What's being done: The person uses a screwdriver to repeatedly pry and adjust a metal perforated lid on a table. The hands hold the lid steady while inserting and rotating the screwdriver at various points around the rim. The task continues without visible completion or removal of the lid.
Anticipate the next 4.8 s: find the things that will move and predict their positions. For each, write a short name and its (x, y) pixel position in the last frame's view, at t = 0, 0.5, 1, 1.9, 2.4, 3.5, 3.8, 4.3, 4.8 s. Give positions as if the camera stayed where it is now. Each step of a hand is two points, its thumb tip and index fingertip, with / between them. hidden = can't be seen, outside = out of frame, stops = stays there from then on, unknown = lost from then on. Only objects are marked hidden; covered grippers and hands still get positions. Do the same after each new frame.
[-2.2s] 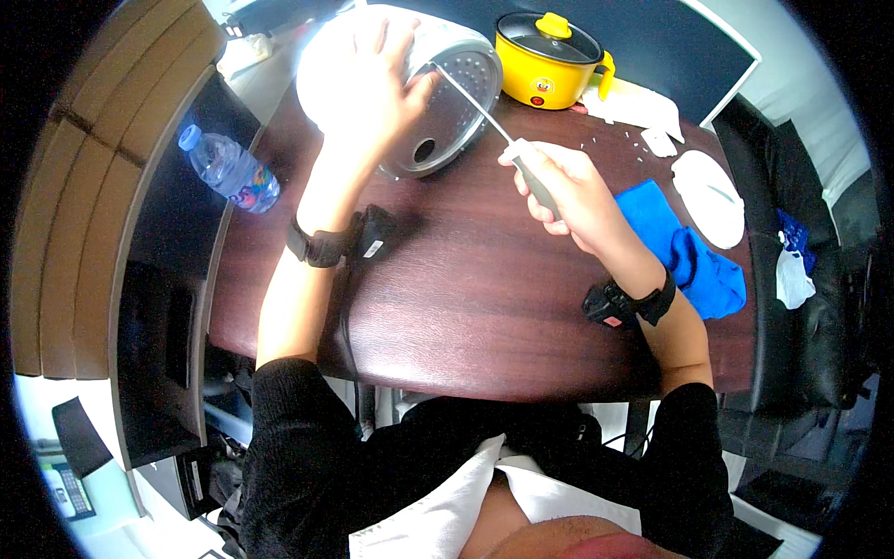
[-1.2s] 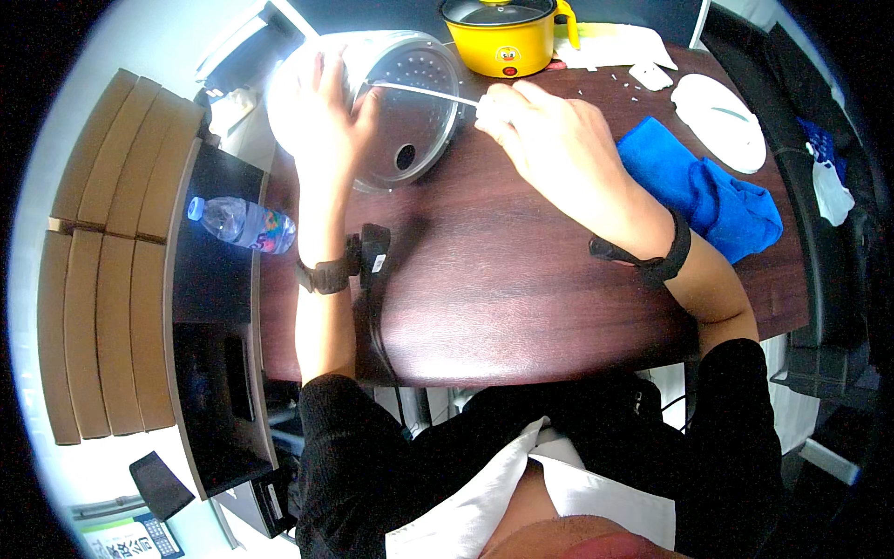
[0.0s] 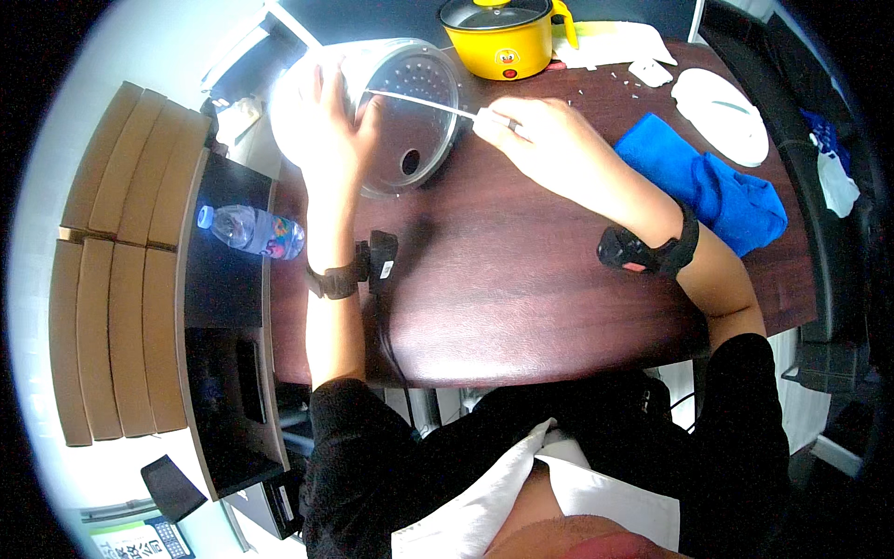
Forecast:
gray-handled screwdriver: (478, 119) (481, 106) (477, 128) (481, 120) (474, 129) (473, 129) (485, 98) (478, 121) (474, 130)
right hand: (478, 126)/(491, 130) (482, 116)/(485, 103) (477, 124)/(474, 155) (478, 121)/(480, 135) (472, 121)/(479, 155) (476, 122)/(474, 154) (488, 108)/(499, 95) (480, 109)/(482, 152) (474, 118)/(479, 162)

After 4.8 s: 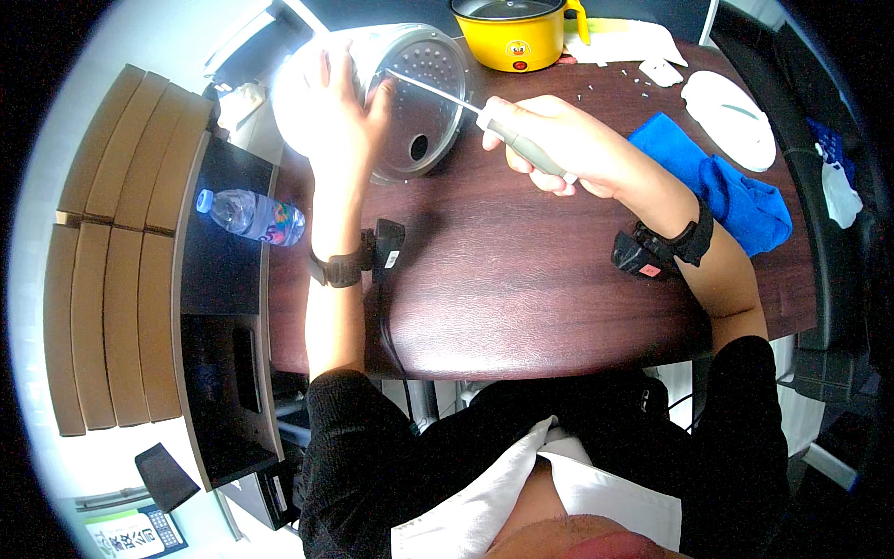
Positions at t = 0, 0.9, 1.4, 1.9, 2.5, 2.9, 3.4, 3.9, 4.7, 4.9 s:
gray-handled screwdriver: (486, 117) (484, 117) (482, 102) (493, 64) (517, 71) (513, 81) (503, 56) (489, 59) (477, 89) (476, 88)
right hand: (487, 105)/(490, 151) (487, 107)/(490, 150) (475, 104)/(494, 136) (505, 65)/(517, 56) (511, 88)/(533, 75) (515, 92)/(530, 83) (508, 67)/(494, 49) (493, 67)/(485, 53) (482, 93)/(475, 102) (479, 96)/(475, 96)

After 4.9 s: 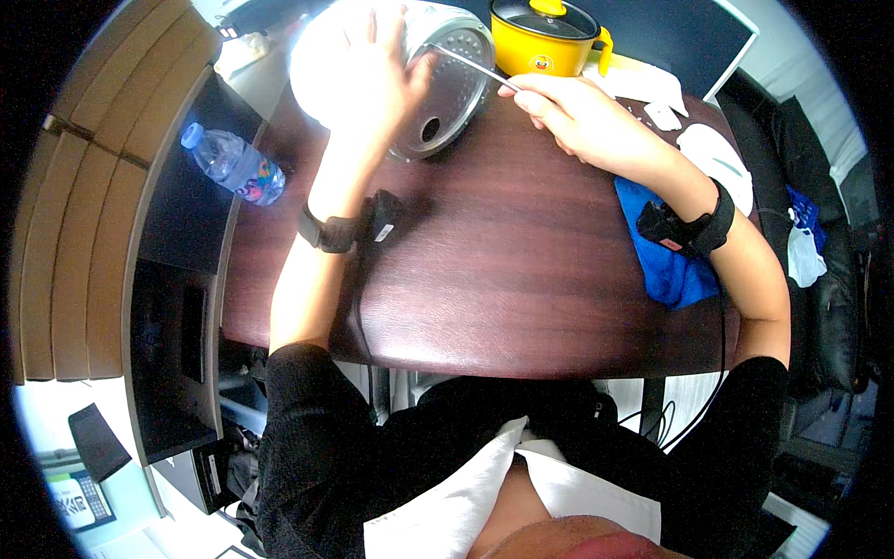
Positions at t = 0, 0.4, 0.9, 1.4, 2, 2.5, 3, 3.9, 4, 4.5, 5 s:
gray-handled screwdriver: (513, 88) (502, 92) (536, 65) (506, 102) (503, 107) (503, 106) (502, 108) (527, 84) (516, 99) (505, 105) (503, 105)
right hand: (517, 95)/(506, 95) (509, 112)/(503, 88) (536, 73)/(521, 51) (510, 107)/(487, 108) (507, 113)/(487, 114) (509, 113)/(487, 114) (506, 115)/(485, 117) (525, 99)/(514, 79) (518, 107)/(502, 98) (508, 112)/(487, 110) (507, 114)/(485, 111)

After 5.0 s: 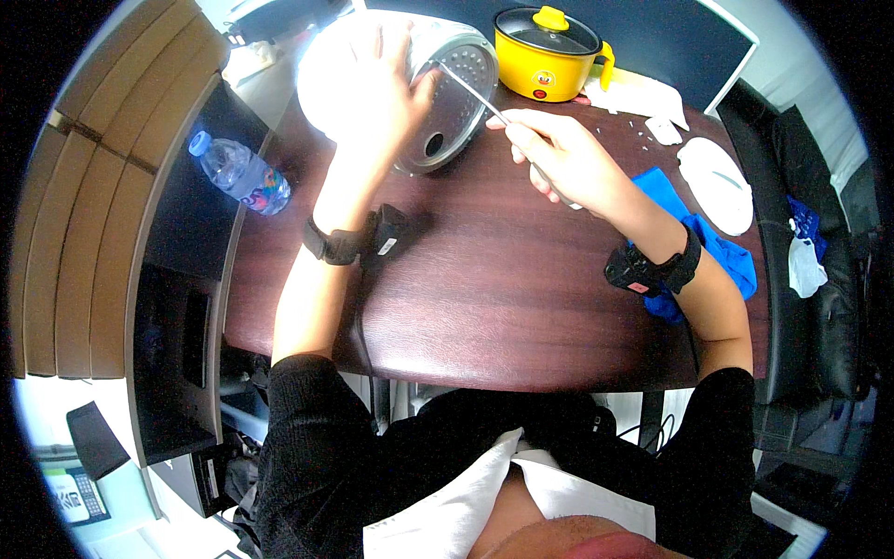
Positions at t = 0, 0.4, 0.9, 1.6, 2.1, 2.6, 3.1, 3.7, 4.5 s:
gray-handled screwdriver: (506, 122) (507, 122) (509, 121) (516, 81) (545, 89) (557, 87) (543, 103) (542, 111) (528, 124)
right hand: (509, 130)/(489, 128) (511, 129)/(491, 126) (510, 128)/(492, 125) (531, 94)/(548, 84) (546, 95)/(540, 102) (565, 104)/(557, 72) (546, 118)/(542, 88) (545, 123)/(548, 106) (533, 141)/(534, 134)

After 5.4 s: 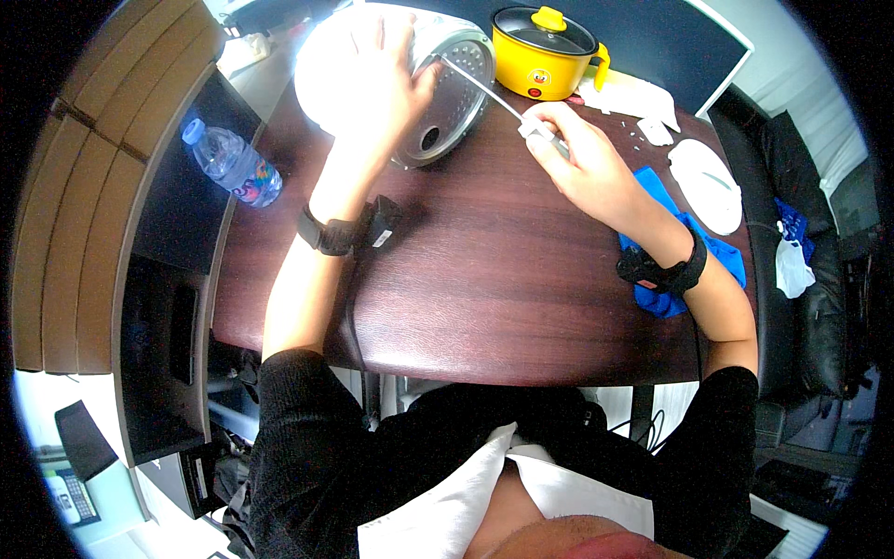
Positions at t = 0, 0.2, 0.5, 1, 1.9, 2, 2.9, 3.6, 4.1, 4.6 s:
gray-handled screwdriver: (525, 122) (525, 123) (519, 124) (538, 82) (520, 125) (520, 124) (533, 90) (525, 87) (566, 84) (686, 87)
left hand: (436, 63)/(416, 12) (437, 62)/(416, 12) (432, 61)/(414, 13) (428, 64)/(409, 16) (430, 67)/(409, 16) (430, 65)/(410, 15) (432, 62)/(410, 15) (429, 64)/(405, 19) (428, 72)/(402, 24) (385, 96)/(345, 55)
right hand: (529, 139)/(530, 127) (526, 139)/(526, 129) (522, 142)/(521, 122) (563, 102)/(548, 72) (521, 135)/(508, 124) (522, 135)/(509, 125) (555, 111)/(540, 82) (509, 105)/(516, 108) (552, 85)/(552, 99) (691, 41)/(685, 49)

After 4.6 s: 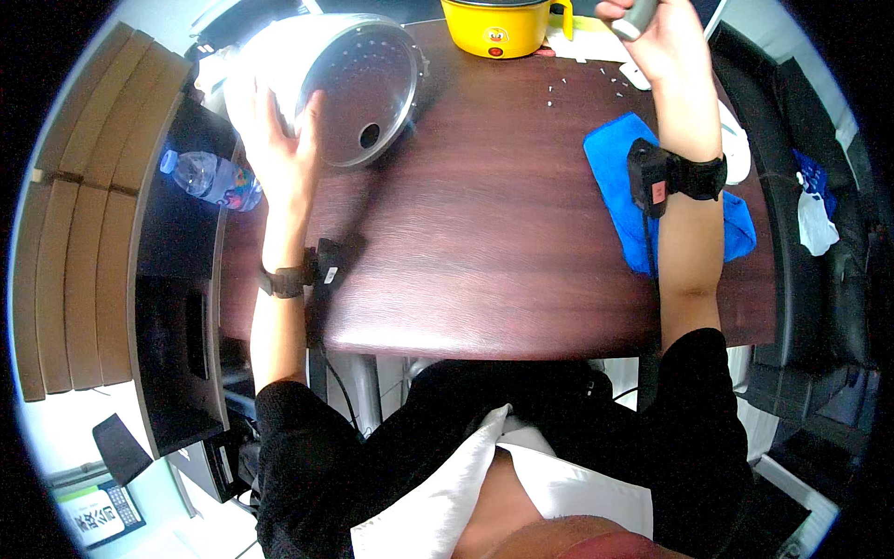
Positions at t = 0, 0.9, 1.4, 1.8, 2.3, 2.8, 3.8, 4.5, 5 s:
gray-handled screwdriver: (638, 14) (591, 1) (460, 51) (446, 73) (446, 74) (448, 71) (417, 111) (401, 130) (407, 125)
white rice cooker with perforated metal base: (328, 89) (324, 88) (322, 93) (318, 97) (314, 89) (332, 66) (309, 92) stops
left hand: (317, 95)/(270, 69) (312, 106)/(257, 73) (336, 73)/(304, 34) (329, 74)/(295, 44) (330, 68)/(292, 41) (353, 45)/(319, 19) (301, 106)/(269, 64) (310, 102)/(272, 64) (316, 98)/(278, 60)
right hand: outside outside (450, 58)/(463, 80) (436, 81)/(447, 102) (438, 80)/(459, 106) (442, 72)/(449, 99) (412, 120)/(427, 142) (398, 141)/(425, 162) (403, 136)/(421, 156)

